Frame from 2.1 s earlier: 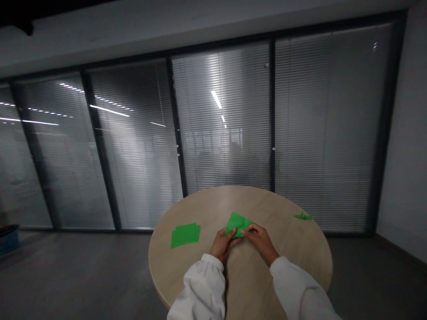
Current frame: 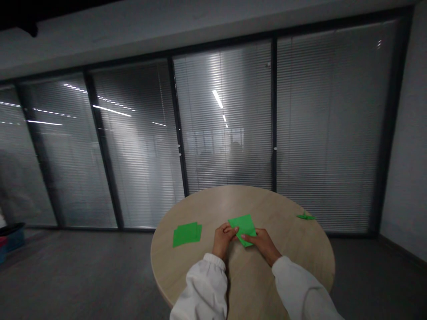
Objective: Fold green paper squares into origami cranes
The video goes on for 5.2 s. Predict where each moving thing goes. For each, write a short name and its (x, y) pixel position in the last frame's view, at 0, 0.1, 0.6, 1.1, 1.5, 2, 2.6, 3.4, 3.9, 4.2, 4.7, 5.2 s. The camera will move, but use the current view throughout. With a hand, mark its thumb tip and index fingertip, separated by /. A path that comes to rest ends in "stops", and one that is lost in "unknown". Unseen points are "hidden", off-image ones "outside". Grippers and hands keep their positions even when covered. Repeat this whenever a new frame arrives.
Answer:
left hand: (240, 228)/(239, 227) (239, 228)/(238, 227) (236, 224)/(236, 227) (231, 222)/(233, 224) (230, 222)/(230, 226) (239, 226)/(236, 233) (240, 228)/(238, 239) (248, 234)/(250, 239) (244, 230)/(245, 234) (238, 224)/(239, 231) (237, 225)/(239, 233) unknown
right hand: (242, 236)/(242, 235) (242, 236)/(242, 235) (243, 236)/(241, 235) (243, 237)/(243, 238) (242, 237)/(241, 237) (243, 236)/(242, 235) (244, 234)/(242, 234) (248, 230)/(245, 231) (249, 229)/(244, 228) (244, 232)/(241, 233) (248, 227)/(246, 222) (245, 234)/(238, 229)

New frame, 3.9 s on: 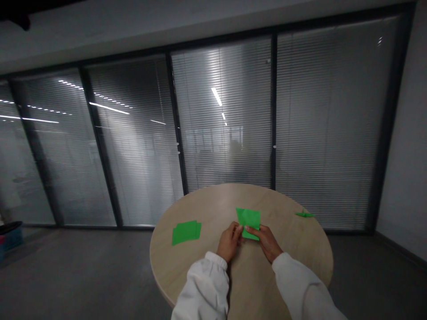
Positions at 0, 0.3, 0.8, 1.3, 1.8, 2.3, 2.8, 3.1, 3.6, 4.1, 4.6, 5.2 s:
partly folded green paper square: (250, 223) (243, 228) (241, 232) (237, 233) (236, 233) (239, 238) (240, 239) (242, 241) (241, 241) (241, 241) (239, 244) (238, 246)
right hand: (248, 226)/(243, 226) (243, 230)/(240, 231) (247, 225)/(245, 220) (244, 232)/(238, 227) (243, 232)/(237, 226) (241, 234)/(241, 241) (240, 235)/(240, 240) (240, 236)/(238, 240) (239, 238)/(238, 242) (239, 238)/(240, 242) (237, 244)/(238, 246) (237, 247)/(238, 250)

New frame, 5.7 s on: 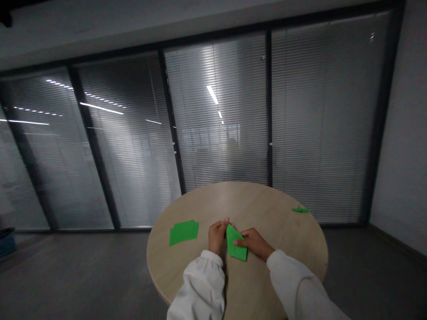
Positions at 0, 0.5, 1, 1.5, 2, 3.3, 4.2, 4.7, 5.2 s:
partly folded green paper square: (236, 243) (237, 243) (237, 245) (235, 241) (234, 235) (241, 245) (243, 238) (238, 232) (243, 236)
left hand: (230, 219)/(232, 226) (240, 228)/(235, 231) (240, 228)/(236, 231) (238, 226)/(232, 230) (238, 225)/(233, 220) (235, 222)/(235, 219) (237, 229)/(237, 221) unknown
right hand: (234, 242)/(237, 246) (234, 240)/(235, 243) (237, 233)/(240, 244) (237, 232)/(240, 243) (239, 231)/(239, 240) (239, 231)/(243, 241) (243, 227)/(244, 224) (245, 228)/(242, 225) (247, 223)/(246, 222)

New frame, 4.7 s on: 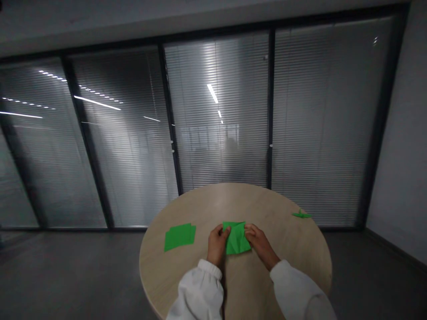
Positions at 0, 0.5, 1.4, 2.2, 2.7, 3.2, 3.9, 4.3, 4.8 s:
partly folded green paper square: (237, 238) (242, 243) (237, 238) (236, 243) (236, 246) (242, 240) (245, 241) (241, 238) (238, 237)

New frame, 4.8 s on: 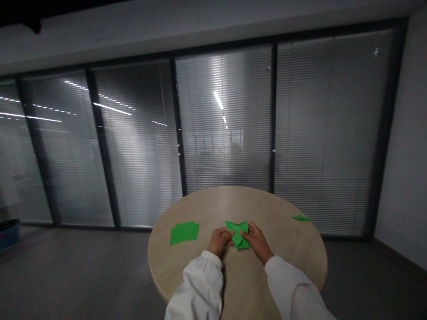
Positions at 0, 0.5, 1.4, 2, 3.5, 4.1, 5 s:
partly folded green paper square: (239, 235) (242, 246) (240, 249) (236, 240) stops
left hand: (237, 233)/(236, 235) (241, 236)/(238, 244) (242, 238)/(242, 238) (236, 231)/(236, 234) (233, 227)/(235, 235) (228, 221)/(234, 226) (233, 226)/(234, 234)
right hand: (241, 232)/(242, 225) (246, 227)/(242, 228) (242, 231)/(244, 236) (243, 229)/(243, 229) (242, 232)/(242, 225) (246, 227)/(246, 220) (239, 234)/(240, 231)

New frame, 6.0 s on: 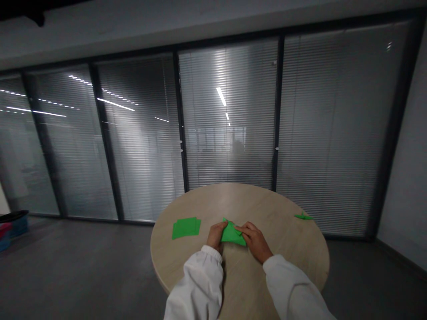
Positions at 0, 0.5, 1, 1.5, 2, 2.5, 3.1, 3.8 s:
partly folded green paper square: (234, 234) (234, 235) (235, 238) (235, 237) (237, 240) (236, 242) stops
left hand: (229, 220)/(232, 223) (234, 224)/(232, 228) (236, 224)/(231, 231) (236, 224)/(233, 231) (238, 228)/(237, 232) (237, 225)/(237, 230) (230, 219)/(235, 229) (239, 229)/(236, 230)
right hand: (243, 233)/(233, 227) (243, 231)/(234, 227) (237, 233)/(239, 239) stops

